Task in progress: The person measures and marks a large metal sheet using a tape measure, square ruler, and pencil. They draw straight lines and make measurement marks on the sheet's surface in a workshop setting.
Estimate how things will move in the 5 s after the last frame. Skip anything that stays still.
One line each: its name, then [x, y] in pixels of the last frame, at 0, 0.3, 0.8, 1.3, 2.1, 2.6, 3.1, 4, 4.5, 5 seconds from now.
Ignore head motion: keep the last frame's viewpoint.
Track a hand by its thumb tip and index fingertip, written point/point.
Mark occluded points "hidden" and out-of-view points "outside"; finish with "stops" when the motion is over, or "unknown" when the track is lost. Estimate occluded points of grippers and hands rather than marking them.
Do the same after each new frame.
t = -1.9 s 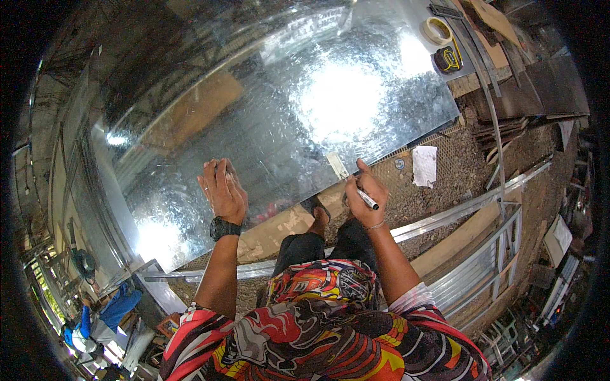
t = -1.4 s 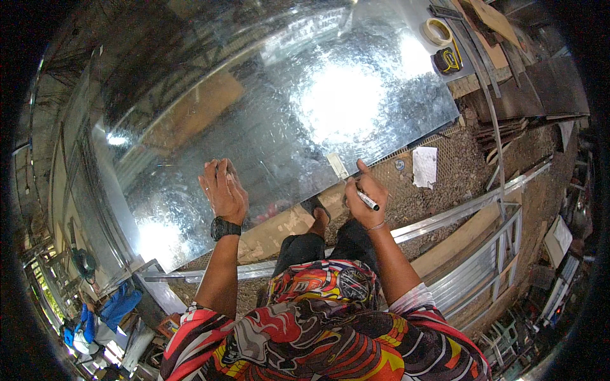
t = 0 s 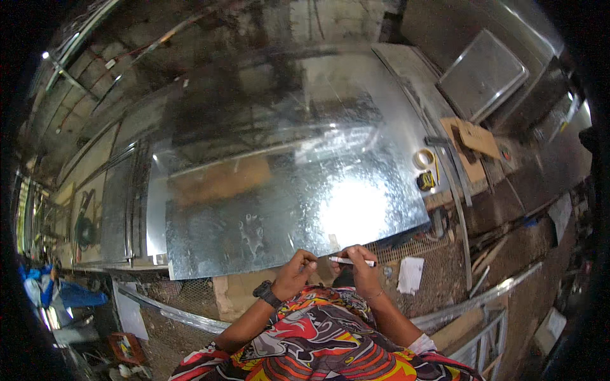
white marker pen: [351, 261] [356, 249] [370, 259] [392, 260] [418, 212] [442, 171] hidden hidden hidden [256, 294]
small marker cap: [309, 262] [320, 257] [349, 271] hidden hidden hidden hidden hidden hidden hidden
left hand: [314, 265]/[313, 259] [331, 257]/[330, 250] [366, 267]/[359, 259] [376, 270]/[370, 264] [326, 264]/[315, 254] [303, 334]/[300, 332] [293, 321]/[287, 320] [232, 324]/[235, 326] [276, 323]/[268, 319] [264, 312]/[258, 303]
right hand: [350, 250]/[341, 259] [362, 235]/[353, 247] [370, 243]/[358, 251] [381, 255]/[357, 253] [408, 205]/[404, 203] [437, 190]/[434, 167] [422, 196]/[427, 187] [432, 192]/[437, 189] [428, 164]/[429, 159] [258, 292]/[258, 283]

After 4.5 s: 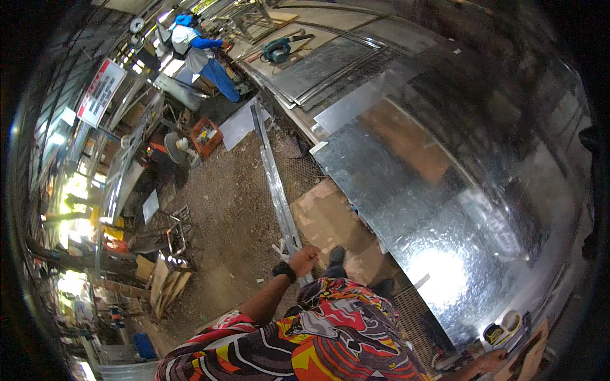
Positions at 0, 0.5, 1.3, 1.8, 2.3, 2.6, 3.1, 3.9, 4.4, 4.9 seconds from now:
white marker pen: hidden [351, 236] [289, 184] [338, 144] [341, 157] stops
left hand: [321, 259]/[321, 251] [337, 249]/[341, 240] [263, 208]/[275, 206] [253, 226]/[255, 236] [260, 289]/[264, 298] [260, 272]/[263, 283] [260, 276]/[262, 287] [262, 270]/[265, 281] stops
right hand: [509, 325]/[513, 323] [356, 238]/[363, 234] [262, 182]/[264, 189] [324, 144]/[328, 144] [327, 153]/[331, 159] [327, 152]/[331, 158] [325, 151]/[329, 157] [325, 152]/[330, 157] stops

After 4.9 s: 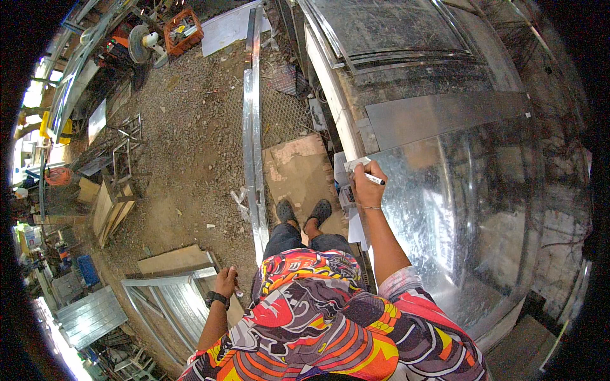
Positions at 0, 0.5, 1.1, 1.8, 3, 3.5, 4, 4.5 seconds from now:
white marker pen: [374, 178] [373, 179] [370, 221] [363, 333] [397, 368] [414, 359] [414, 378] outside
small marker cap: [238, 292] [239, 293] [270, 215] [346, 307] hidden hidden hidden hidden
left hand: [234, 266]/[235, 276] [234, 266]/[235, 276] [274, 223]/[274, 214] [341, 314]/[352, 308] [361, 313]/[363, 304] [285, 269]/[283, 266] [327, 313]/[326, 305] [351, 338]/[348, 333]
right hand: [358, 165]/[362, 173] [358, 166]/[359, 174] [374, 208]/[365, 212] [378, 330]/[364, 323] [398, 364]/[410, 370] [413, 354]/[426, 357] [421, 375]/[424, 369] outside/[382, 379]

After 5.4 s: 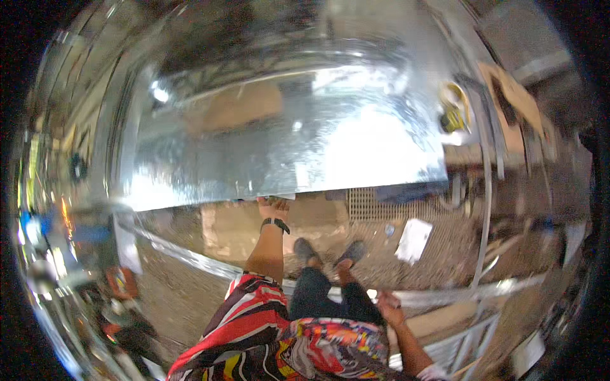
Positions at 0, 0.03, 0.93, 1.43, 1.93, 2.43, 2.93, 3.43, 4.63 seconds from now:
white marker pen: [392, 304] [397, 299] [381, 271] [379, 272] [376, 276] [371, 279] [388, 269] [439, 218] hidden
white cabinet door: [279, 197] [278, 197] [239, 221] [216, 252] [226, 238] [236, 214] [252, 212] stops
left hand: [259, 194]/[272, 192] [259, 193]/[273, 191] [246, 239]/[256, 237] [234, 254]/[244, 251] [238, 256]/[250, 252] [249, 244]/[263, 235] [307, 265]/[315, 262] [296, 271]/[299, 259] [194, 253]/[192, 251]
right hand: [380, 298]/[381, 290] [387, 300]/[387, 292] [373, 267]/[372, 261] [374, 268]/[372, 263] [372, 272]/[371, 267] [365, 275]/[366, 270] [378, 269]/[383, 264] [435, 208]/[441, 201] [356, 188]/[355, 194]

